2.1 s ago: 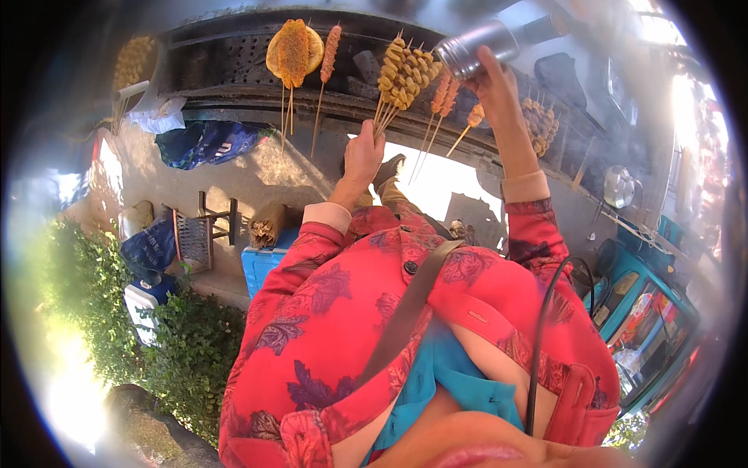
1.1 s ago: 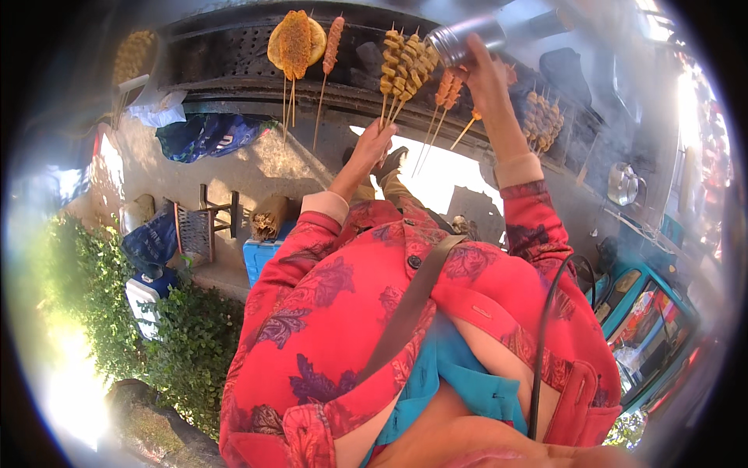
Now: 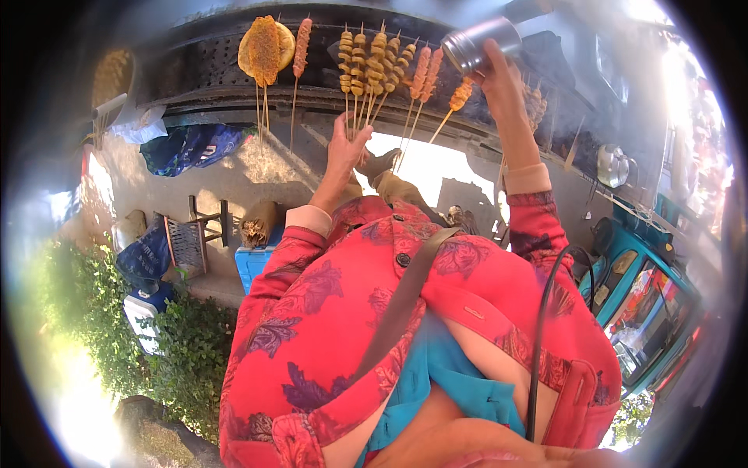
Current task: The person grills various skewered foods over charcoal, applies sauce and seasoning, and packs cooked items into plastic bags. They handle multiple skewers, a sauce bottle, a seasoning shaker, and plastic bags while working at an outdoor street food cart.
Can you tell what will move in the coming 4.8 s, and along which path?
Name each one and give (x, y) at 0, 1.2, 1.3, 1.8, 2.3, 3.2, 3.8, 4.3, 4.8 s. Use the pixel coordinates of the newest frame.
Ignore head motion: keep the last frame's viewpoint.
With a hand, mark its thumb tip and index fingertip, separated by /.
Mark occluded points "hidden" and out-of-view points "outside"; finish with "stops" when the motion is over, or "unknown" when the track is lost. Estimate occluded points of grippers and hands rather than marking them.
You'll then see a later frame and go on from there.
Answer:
bunch of spiral gluten skewers: (372, 63) (370, 64) (370, 64) (370, 64) (370, 64) (370, 64) (372, 65) (372, 63) (412, 66)
steel seasoning shaker: (480, 44) (517, 47) (526, 47) (489, 35) (478, 39) (507, 17) (524, 6) hidden hidden
steel seasoning shaker: hidden hidden hidden hidden hidden hidden hidden (539, 45) (569, 125)
left hand: (369, 129)/(352, 118) (397, 138)/(393, 113) (397, 136)/(395, 116) (405, 135)/(414, 123) (406, 140)/(415, 127) (313, 136)/(360, 129) (370, 121)/(398, 127) (389, 133)/(393, 130) (410, 136)/(402, 135)
right hand: (487, 44)/(476, 42) (542, 52)/(511, 40) (555, 58)/(522, 42) (494, 31)/(478, 23) (486, 40)/(473, 34) outside outside (557, 49)/(527, 30) (595, 147)/(552, 100)

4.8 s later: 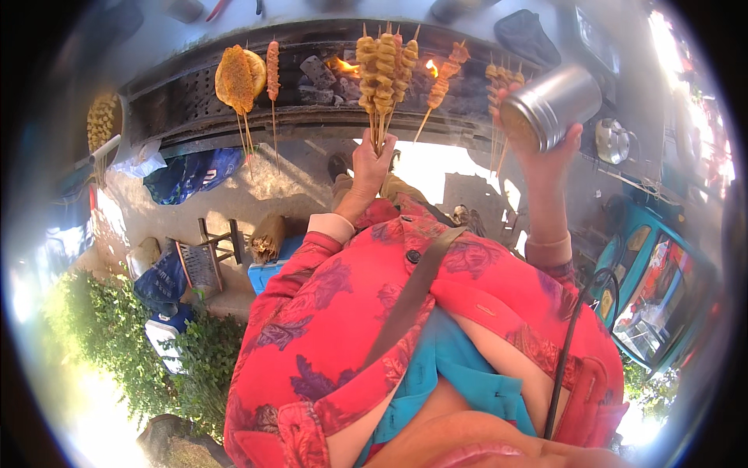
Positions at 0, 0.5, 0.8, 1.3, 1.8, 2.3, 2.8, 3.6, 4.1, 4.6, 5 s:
bunch of spiral gluten skewers: (383, 70) (411, 70) (391, 66) (266, 82) (263, 82) (272, 83) (345, 127) (369, 67) (369, 69) (375, 70) (370, 66)
pair of sausage skewers: (396, 61) (421, 66) (400, 53) (275, 64) (270, 66) (276, 68) (359, 119) (386, 65) (388, 70) (398, 72) (387, 66)
orange meat skewer: (446, 75) (448, 76) (438, 74) (325, 64) (317, 68) (315, 66) (326, 61) (316, 69) stops
steel seasoning shaker: (550, 106) (539, 171) (534, 174) (495, 180) (482, 179) (479, 176) (543, 140) (502, 18) (502, 15) (506, 29) (547, 47)
left hand: (394, 140)/(387, 139) (419, 135)/(409, 133) (410, 135)/(402, 132) (321, 142)/(311, 140) (314, 135)/(307, 135) (314, 135)/(307, 134) (370, 208)/(367, 204) (366, 122)/(375, 131) (375, 130)/(370, 139) (384, 133)/(370, 142) (375, 130)/(363, 138)
right hand: (582, 127)/(530, 82) (570, 188)/(520, 150) (564, 190)/(513, 155) (529, 187)/(480, 161) (515, 187)/(463, 163) (512, 182)/(465, 157) (568, 148)/(530, 122) (516, 21)/(491, 3) (527, 30)/(505, 12) (519, 32)/(502, 17) (557, 51)/(533, 30)

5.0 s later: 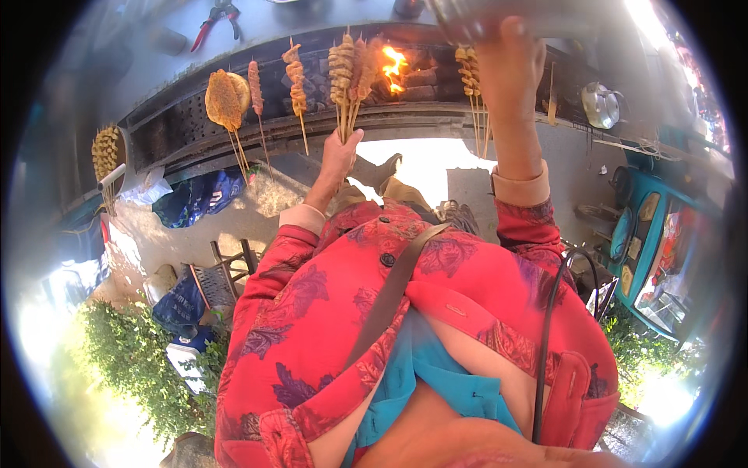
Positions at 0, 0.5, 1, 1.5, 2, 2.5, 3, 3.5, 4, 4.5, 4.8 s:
bunch of spiral gluten skewers: (346, 70) (344, 74) (347, 70) (349, 75) (346, 72) (341, 71) (347, 79) (346, 74) (349, 76) (353, 77) (359, 77)
pair of sausage skewers: (363, 68) (352, 69) (343, 66) (345, 71) (329, 73) hidden hidden hidden (332, 74) (349, 71) (349, 71)
steel seasoning shaker: (497, 14) (417, 6) (411, 5) (417, 11) (391, 10) (407, 10) (388, 15) (420, 6) (386, 13) (402, 9) (412, 12)
right hand: (503, 13)/(482, 2) outside outside (422, 3)/(413, 0) outside (404, 2)/(398, 1) (386, 20)/(386, 21) outside (387, 6)/(382, 8) outside/(397, 6) outside/(415, 4)

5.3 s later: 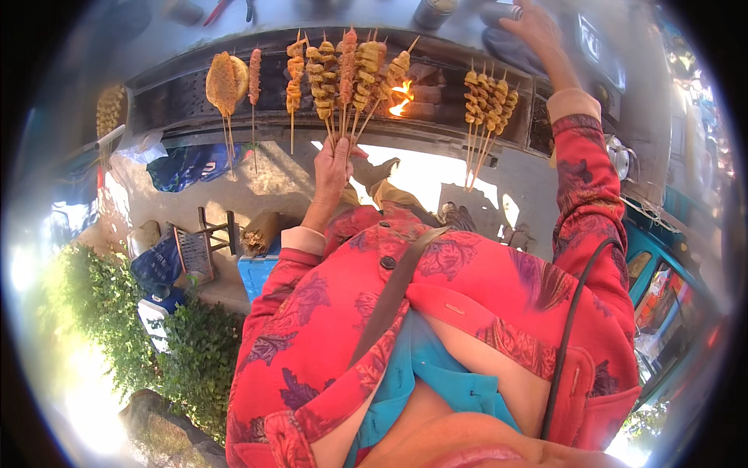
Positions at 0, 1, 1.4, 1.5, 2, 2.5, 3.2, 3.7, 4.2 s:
bunch of spiral gluten skewers: (348, 75) (391, 68) (383, 68) (382, 66) (364, 66) (346, 65) (346, 56) (373, 111) (366, 112)
pair of sausage skewers: (347, 67) (388, 65) (388, 64) (392, 61) (381, 59) (371, 49) (459, 48) (544, 117) (550, 123)
left hand: (344, 138)/(351, 141) (381, 139)/(381, 139) (385, 142)/(383, 139) (387, 141)/(384, 139) (381, 136)/(381, 133) (372, 130)/(376, 127) (373, 120)/(374, 122) (370, 195)/(372, 180) (352, 203)/(359, 185)
right hand: (497, 15)/(508, 14) (388, 129)/(385, 128) (395, 129)/(397, 134) (392, 131)/(396, 133) (390, 129)/(390, 122) (371, 126)/(379, 117) (432, 114)/(432, 110) (533, 156)/(535, 156) (540, 157)/(545, 160)

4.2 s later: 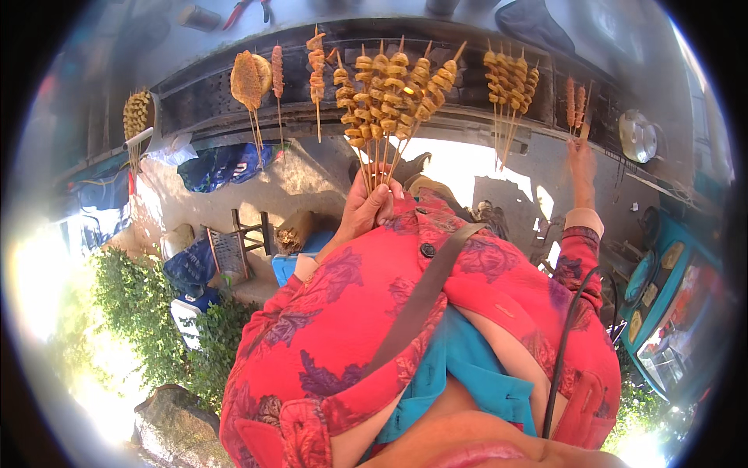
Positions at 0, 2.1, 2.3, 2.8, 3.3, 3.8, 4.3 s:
bunch of spiral gluten skewers: (389, 94) (326, 72) (355, 68) (364, 73) (368, 72) stops
orange meat skewer: (317, 68) (456, 70) (451, 77) stops
steel seasoning shaker: hidden hidden hidden hidden outside (431, 1) (414, 8)
left hand: (381, 184)/(388, 167) (321, 148)/(329, 144) (341, 131)/(349, 133) (353, 130)/(361, 132) (354, 132)/(361, 133) (360, 125)/(368, 125) (362, 129)/(359, 125)
right hand: (569, 140)/(575, 144) (453, 135)/(456, 136) (498, 72)/(503, 75) outside outside (430, 6)/outside (401, 16)/(407, 10)

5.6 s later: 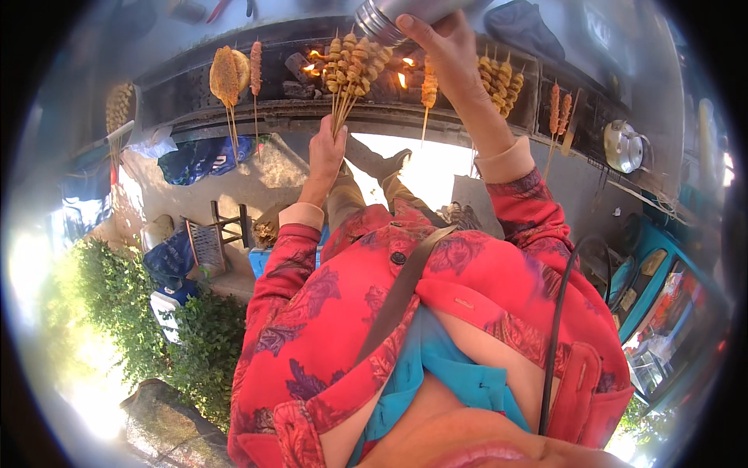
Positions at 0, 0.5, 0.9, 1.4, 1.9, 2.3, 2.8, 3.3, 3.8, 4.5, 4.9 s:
steel seasoning shaker: hidden hidden hidden hidden hidden hidden hidden hidden (519, 14) (387, 16) (399, 19)
steel seasoning shaker: (403, 14) (418, 18) (413, 14) (391, 14) (406, 20) (425, 24) hidden hidden hidden hidden hidden
left hand: (345, 129)/(335, 117) (344, 124)/(344, 125) (346, 123)/(353, 129) (345, 127)/(339, 122) (355, 132)/(359, 133) (347, 129)/(347, 134) (352, 128)/(359, 132) (344, 128)/(354, 133) (333, 125)/(345, 130) (347, 125)/(349, 125) (360, 126)/(366, 123)
right hand: (413, 21)/(412, 14) (423, 27)/(421, 20) (415, 17)/(414, 11) (396, 9)/(395, 3) (415, 20)/(412, 12) (434, 27)/(429, 18) outside outside outside (393, 8)/(390, 3) (417, 5)/(407, 0)

